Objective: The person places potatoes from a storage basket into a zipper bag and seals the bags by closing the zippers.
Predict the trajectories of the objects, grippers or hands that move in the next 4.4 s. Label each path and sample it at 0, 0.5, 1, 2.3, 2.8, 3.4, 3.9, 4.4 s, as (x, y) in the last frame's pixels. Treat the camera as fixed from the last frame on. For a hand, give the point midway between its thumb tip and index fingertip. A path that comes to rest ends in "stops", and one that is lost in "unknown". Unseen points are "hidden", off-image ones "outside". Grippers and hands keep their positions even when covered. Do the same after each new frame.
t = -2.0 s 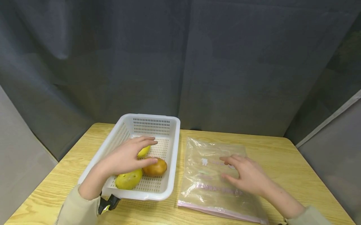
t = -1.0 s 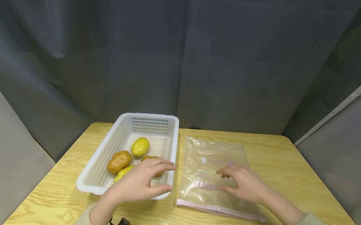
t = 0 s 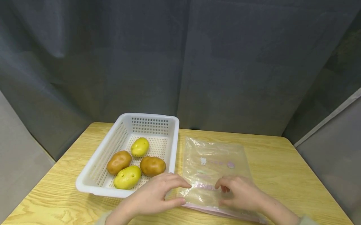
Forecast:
clear zipper bag with pink seal: (217, 179) (217, 179) (217, 177) (219, 173) (220, 172) (219, 170) stops
left hand: (193, 191) (199, 198) (203, 203) (211, 215) (210, 198) (213, 186) (212, 179) (211, 175)
right hand: (221, 194) (220, 206) (220, 204) (221, 186) (220, 184) (218, 180) (215, 181) (216, 176)

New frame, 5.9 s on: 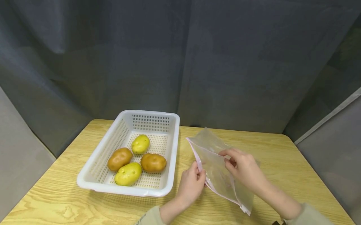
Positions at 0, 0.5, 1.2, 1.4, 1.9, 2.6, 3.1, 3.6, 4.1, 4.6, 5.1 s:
clear zipper bag with pink seal: (222, 169) (227, 167) (231, 161) (232, 158) (233, 165) (234, 163) (234, 162) (238, 166) (241, 169) stops
left hand: (210, 166) (208, 169) (204, 168) (203, 167) (208, 168) (202, 165) (199, 163) (207, 163) (212, 164) (211, 162) (210, 159)
right hand: (227, 157) (234, 150) (245, 143) (249, 141) (241, 146) (241, 148) (246, 150) (244, 152) stops

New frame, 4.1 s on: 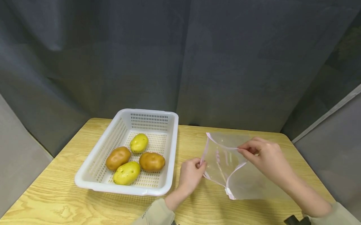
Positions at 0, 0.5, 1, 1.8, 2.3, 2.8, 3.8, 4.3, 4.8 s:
left hand: (210, 163) (210, 160) (209, 158) (204, 159) (192, 159) (177, 159) (162, 157) stops
right hand: (242, 151) (240, 151) (240, 151) (237, 150) (237, 149) (237, 150) (235, 151) stops

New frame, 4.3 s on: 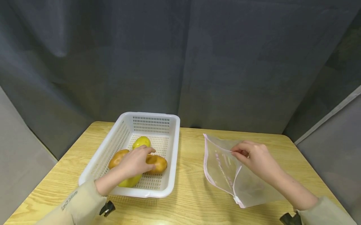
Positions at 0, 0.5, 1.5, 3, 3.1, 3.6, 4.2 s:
brown potato: (155, 165) (155, 165) (155, 164) (155, 161) (154, 160) (154, 155) (160, 154)
left hand: (162, 157) (162, 158) (164, 161) (164, 160) (163, 158) (163, 154) (168, 153)

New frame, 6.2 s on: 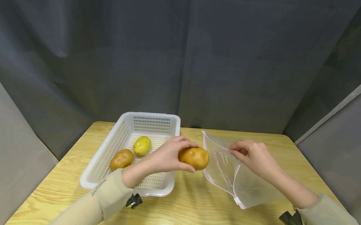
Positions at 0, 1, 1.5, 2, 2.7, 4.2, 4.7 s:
brown potato: (194, 158) (206, 162) (214, 162) (216, 164) (220, 168) (222, 166) (222, 166)
left hand: (202, 157) (215, 162) (222, 162) (223, 164) (226, 167) (220, 167) (204, 149)
right hand: (233, 152) (233, 151) (232, 149) (232, 147) (233, 148) (236, 144) (238, 144)

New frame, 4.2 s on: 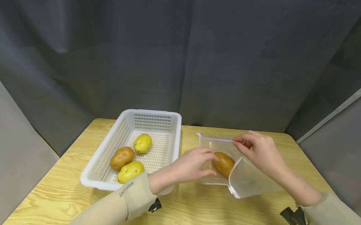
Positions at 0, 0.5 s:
left hand: (221, 166) (206, 148)

